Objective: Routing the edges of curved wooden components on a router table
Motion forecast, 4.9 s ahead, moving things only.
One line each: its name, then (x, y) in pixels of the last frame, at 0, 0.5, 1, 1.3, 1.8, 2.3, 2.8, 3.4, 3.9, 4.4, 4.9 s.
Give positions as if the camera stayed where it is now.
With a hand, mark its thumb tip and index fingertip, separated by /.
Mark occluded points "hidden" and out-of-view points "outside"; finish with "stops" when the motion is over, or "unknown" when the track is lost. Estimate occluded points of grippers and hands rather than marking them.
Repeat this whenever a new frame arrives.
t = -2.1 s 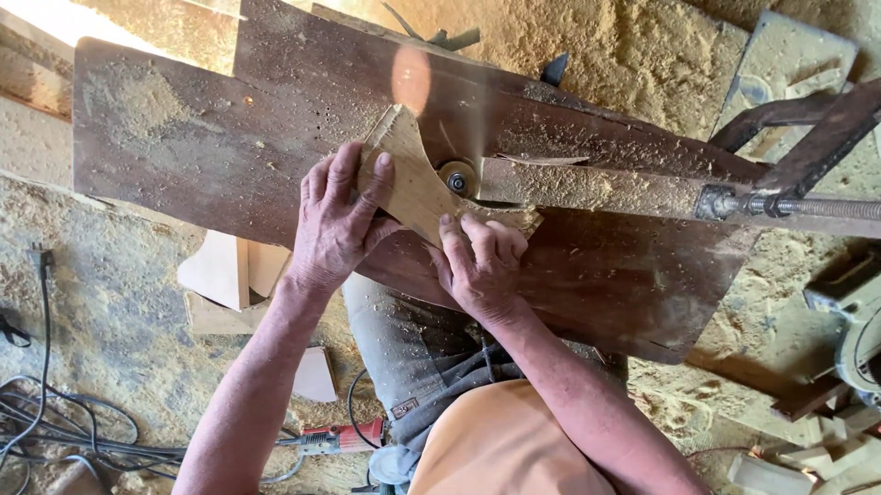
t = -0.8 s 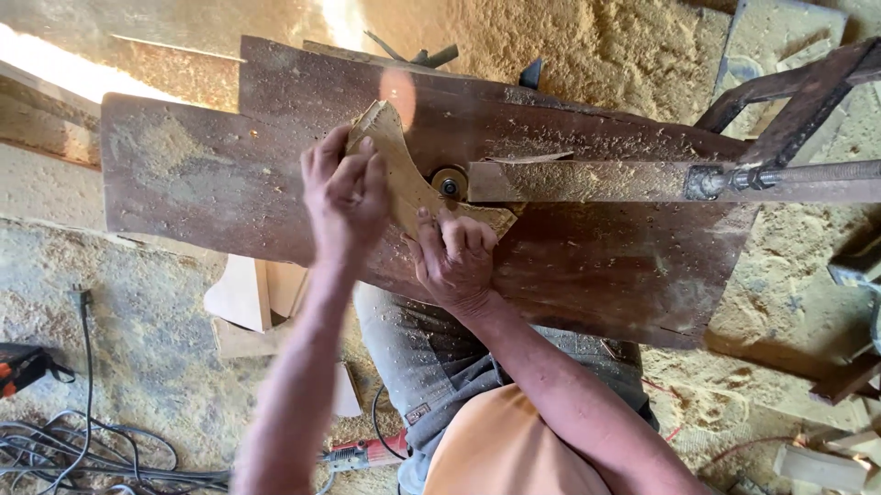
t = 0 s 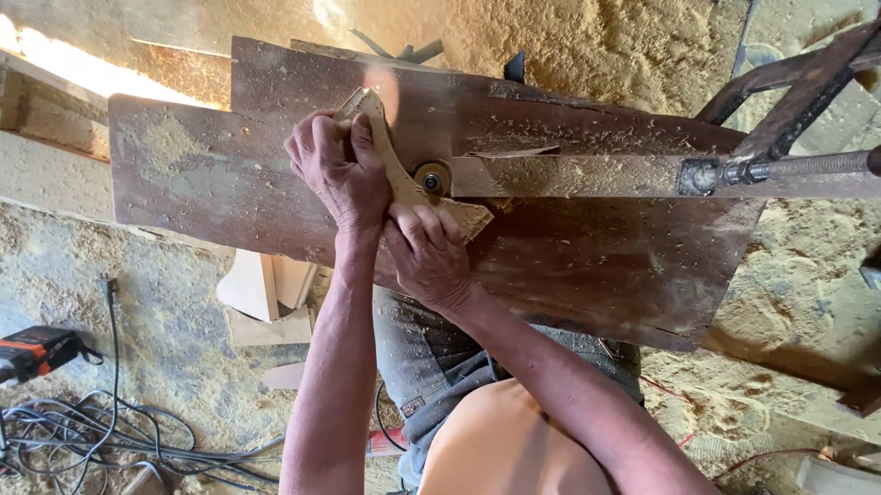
curved wooden bracket piece: (403, 182) (403, 184) (396, 180) (394, 175) (390, 172) (384, 172) (378, 171) (369, 172) (362, 173) (354, 178) (348, 181)
left hand: (362, 112)/(349, 136) (361, 109)/(346, 133) (355, 104)/(344, 126) (355, 101)/(344, 122) (348, 98)/(338, 120) (344, 95)/(334, 113) (339, 92)/(327, 111) (330, 98)/(317, 118) (320, 105)/(307, 131) (308, 113)/(297, 136) (299, 118)/(292, 142)
right hand: (394, 234)/(386, 222) (381, 230)/(387, 233) (372, 222)/(373, 227) (371, 223)/(370, 226) (362, 216)/(364, 222) (356, 216)/(358, 220) (351, 213)/(354, 218) (346, 217)/(348, 212) (339, 219)/(350, 230) (338, 227)/(350, 235) (336, 231)/(345, 234)

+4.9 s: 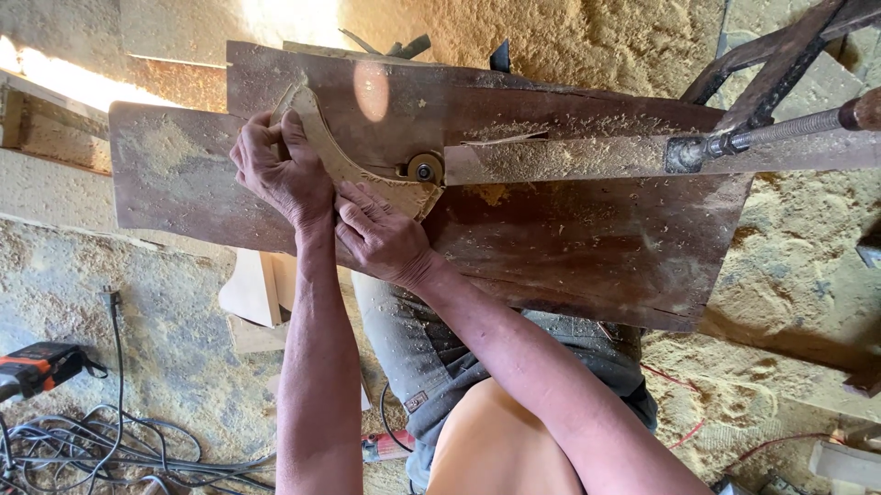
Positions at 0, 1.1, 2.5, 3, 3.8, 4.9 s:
curved wooden bracket piece: (341, 168) (336, 175) (295, 260) (364, 435) outside outside
left hand: (292, 108)/(286, 133) (275, 123)/(274, 148) (222, 251)/(216, 254) (287, 395)/(281, 375) (317, 458)/(314, 457) (362, 430)/(377, 432)
right hand: (332, 216)/(340, 220) (329, 224)/(334, 225) (313, 324)/(311, 318) outside outside (544, 313)/(536, 236)

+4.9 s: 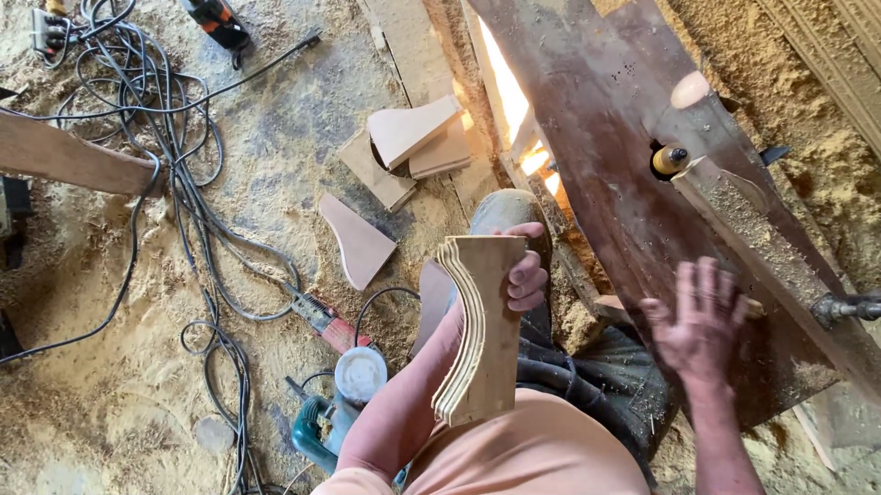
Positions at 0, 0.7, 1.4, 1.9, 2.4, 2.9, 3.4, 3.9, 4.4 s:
curved wooden bracket piece: (482, 323) (496, 319) (496, 321) (521, 325) (593, 313) (685, 296) (698, 252) (696, 241) (690, 233)
left hand: (498, 232)/(537, 231) (513, 235)/(553, 233) (513, 238)/(554, 234) (523, 236)/(557, 234) (540, 244)/(547, 243) (655, 272)/(641, 245) (680, 237)/(665, 213) (669, 224)/(662, 199) (657, 215)/(655, 191)
right hand: (654, 310)/(686, 266) (566, 387)/(566, 357) (536, 392)/(532, 361) (543, 391)/(539, 356) (638, 369)/(649, 332) (676, 332)/(738, 308) (683, 297)/(733, 270) (689, 283)/(729, 251) (687, 276)/(721, 246)

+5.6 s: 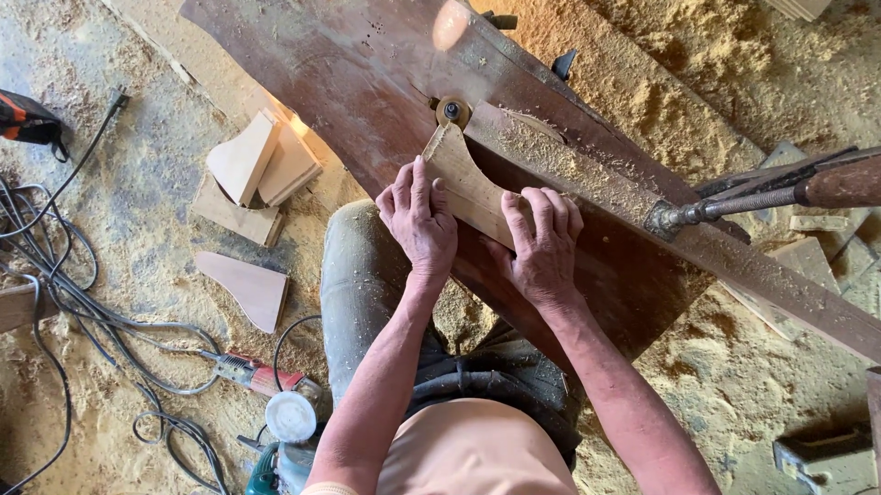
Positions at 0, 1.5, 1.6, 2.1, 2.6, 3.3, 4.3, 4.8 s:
curved wooden bracket piece: (475, 190) (380, 279) (349, 308) (237, 368) (211, 371) (424, 282) (480, 210) (474, 205)
left hand: (439, 181)/(422, 156) (315, 251)/(331, 242) (279, 264)/(307, 245) (174, 298)/(188, 269) (153, 287)/(149, 262) (364, 260)/(354, 236) (449, 189)/(432, 175) (439, 187)/(427, 169)
right hand: (481, 238)/(507, 194) (373, 344)/(368, 328) (347, 393)/(347, 374) (294, 419)/(271, 389) (281, 407)/(248, 406) (480, 316)/(527, 276) (482, 262)/(518, 221) (474, 253)/(512, 218)

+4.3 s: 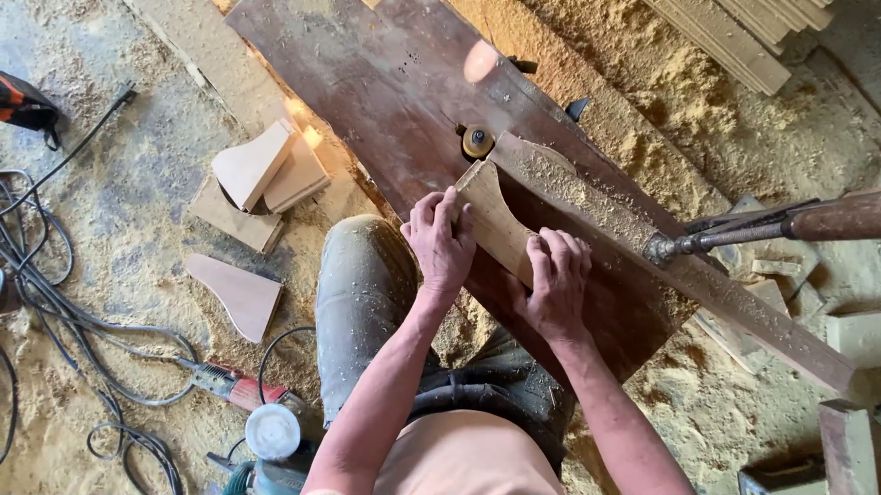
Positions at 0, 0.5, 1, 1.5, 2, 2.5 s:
curved wooden bracket piece: (498, 227) (493, 222) (491, 221) (487, 214) stops
left hand: (469, 206)/(456, 192) (460, 203)/(452, 185) (457, 198)/(450, 179) (452, 195)/(446, 175) (451, 193)/(444, 172) (444, 193)/(437, 172)
right hand: (497, 275)/(533, 240) (491, 266)/(529, 236) (485, 263)/(524, 235) (484, 259)/(522, 231) (482, 256)/(519, 227) (482, 255)/(517, 226)

